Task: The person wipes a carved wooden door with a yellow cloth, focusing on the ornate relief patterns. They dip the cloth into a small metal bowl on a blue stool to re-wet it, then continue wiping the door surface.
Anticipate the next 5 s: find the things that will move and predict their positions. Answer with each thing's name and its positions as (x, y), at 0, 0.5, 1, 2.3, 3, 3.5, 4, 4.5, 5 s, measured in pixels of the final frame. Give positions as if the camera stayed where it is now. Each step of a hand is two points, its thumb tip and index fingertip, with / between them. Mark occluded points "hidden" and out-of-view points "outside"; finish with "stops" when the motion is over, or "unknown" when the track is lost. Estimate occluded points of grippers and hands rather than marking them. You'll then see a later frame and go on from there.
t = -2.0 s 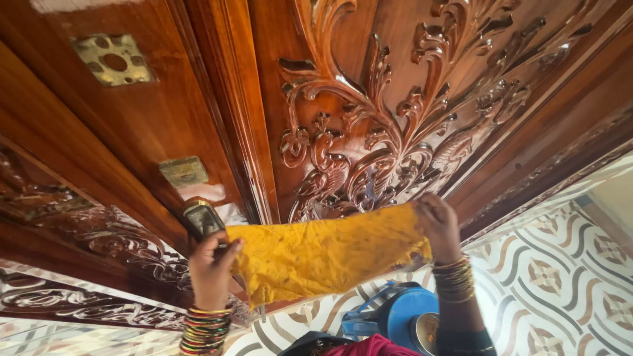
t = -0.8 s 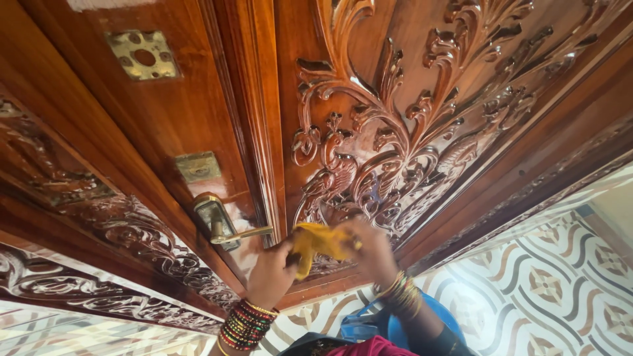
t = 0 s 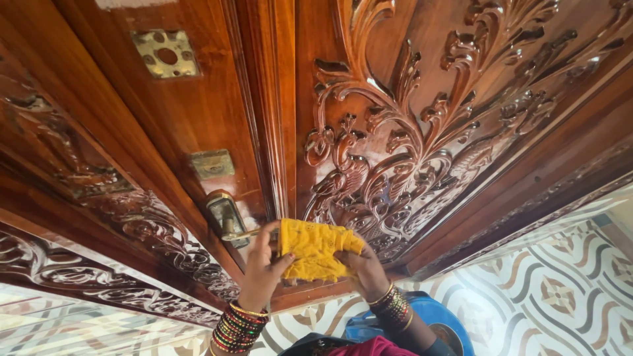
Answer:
yellow cloth: (316, 250) (295, 275) (312, 224) (286, 223) (285, 204) (317, 193) (296, 228) (296, 204) (285, 194)
left hand: (292, 255)/(283, 223) (277, 269)/(291, 258) (263, 234)/(261, 216) (252, 203)/(236, 175) (274, 235)/(254, 239) (275, 232)/(263, 240) (270, 227)/(263, 230) stops
right hand: (343, 256)/(338, 238) (313, 303)/(318, 256) (326, 223)/(330, 197) (291, 219)/(292, 216) (282, 214)/(282, 211) (327, 188)/(328, 177) (297, 224)/(291, 214) (302, 211)/(298, 203) (291, 187)/(292, 178)

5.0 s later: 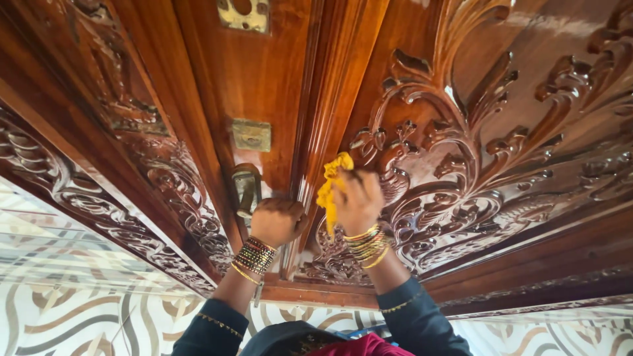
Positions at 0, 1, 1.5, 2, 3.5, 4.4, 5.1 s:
yellow cloth: (333, 186) (324, 214) (314, 228) (328, 226) (378, 193) (357, 150) (350, 117)
left hand: (305, 213)/(295, 216) (305, 216)/(294, 216) (305, 215)/(296, 214) (304, 214)/(295, 216) (305, 219)/(296, 217) (313, 203)/(312, 183) (324, 185)/(316, 149)
right hand: (341, 182)/(345, 172) (337, 213)/(334, 201) (322, 225)/(318, 216) (335, 224)/(331, 214) (390, 181)/(391, 176) (361, 151)/(370, 144) (356, 123)/(362, 108)

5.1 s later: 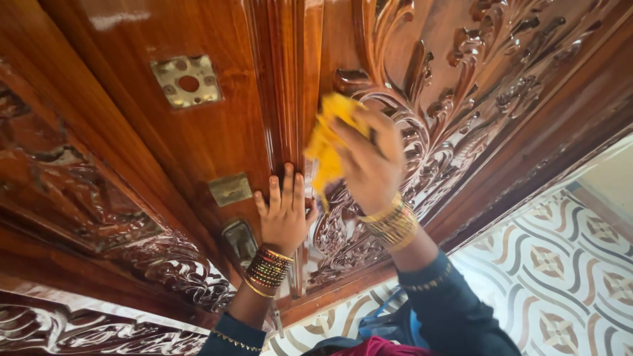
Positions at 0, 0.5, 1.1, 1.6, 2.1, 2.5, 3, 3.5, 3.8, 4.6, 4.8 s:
yellow cloth: (332, 138) (328, 196) (326, 180) (347, 144) (349, 150) (334, 171) (350, 164) (335, 193) (333, 160) (354, 181) (346, 178)
right hand: (338, 142)/(341, 128) (331, 186)/(327, 172) (335, 183)/(330, 163) (357, 133)/(361, 111) (363, 150)/(364, 130) (342, 167)/(341, 161) (362, 167)/(365, 154) (345, 194)/(343, 181) (341, 168)/(342, 147) (356, 188)/(359, 172) (348, 174)/(354, 158)

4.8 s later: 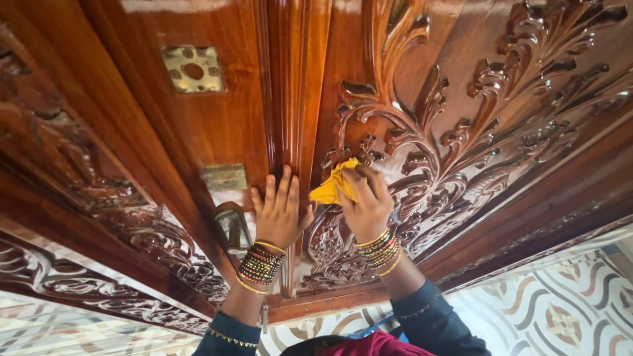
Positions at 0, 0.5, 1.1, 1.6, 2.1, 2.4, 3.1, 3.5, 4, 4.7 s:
yellow cloth: (336, 184) (323, 194) (336, 195) (351, 173) (350, 203) (356, 169) (350, 144) (347, 179) (343, 159) (373, 149)
right hand: (340, 181)/(347, 166) (329, 201)/(327, 187) (343, 199)/(340, 185) (352, 171)/(360, 149) (351, 211)/(348, 190) (367, 171)/(369, 151) (357, 140)/(358, 127) (359, 175)/(350, 152) (354, 167)/(350, 137) (385, 143)/(388, 121)

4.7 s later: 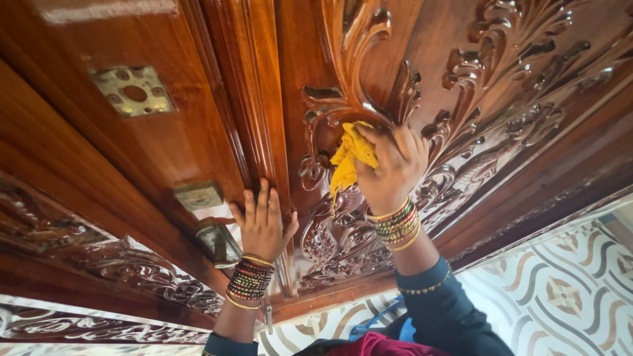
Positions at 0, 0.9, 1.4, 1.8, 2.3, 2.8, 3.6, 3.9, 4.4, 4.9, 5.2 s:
yellow cloth: (350, 158) (340, 164) (364, 195) (350, 168) (354, 179) (367, 187) (365, 216) (362, 189) (360, 193) (348, 241) (361, 185)
right hand: (363, 150)/(362, 127) (350, 161)/(359, 136) (367, 182)/(378, 169) (354, 175)/(360, 151) (360, 179)/(369, 160) (374, 176)/(386, 173) (363, 211)/(369, 193) (361, 189)/(368, 170) (367, 200)/(361, 176) (346, 228)/(348, 215) (348, 204)/(361, 186)

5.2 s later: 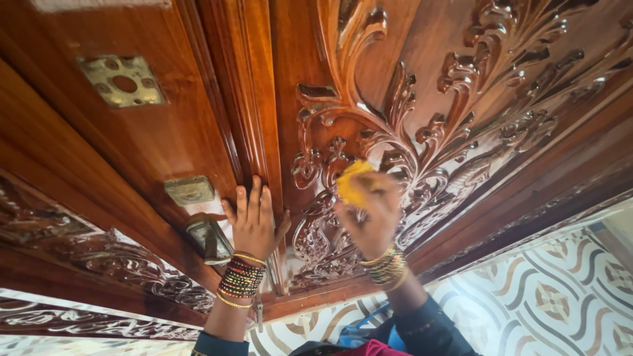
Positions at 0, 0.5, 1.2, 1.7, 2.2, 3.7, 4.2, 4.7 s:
yellow cloth: (353, 184) (336, 213) (334, 213) (335, 210) (341, 196) (311, 201) (295, 207) (287, 209)
left hand: (287, 213)/(264, 188) (285, 213)/(263, 187) (284, 213)/(264, 188) (284, 214)/(264, 189) (287, 215)/(265, 188) (288, 220)/(266, 187) (287, 231)/(263, 186) (285, 233)/(263, 185)
right hand: (340, 203)/(353, 185) (331, 227)/(325, 220) (323, 230)/(325, 227) (318, 223)/(317, 220) (325, 205)/(332, 212) (302, 212)/(296, 202) (291, 228)/(282, 218) (282, 222)/(282, 215)

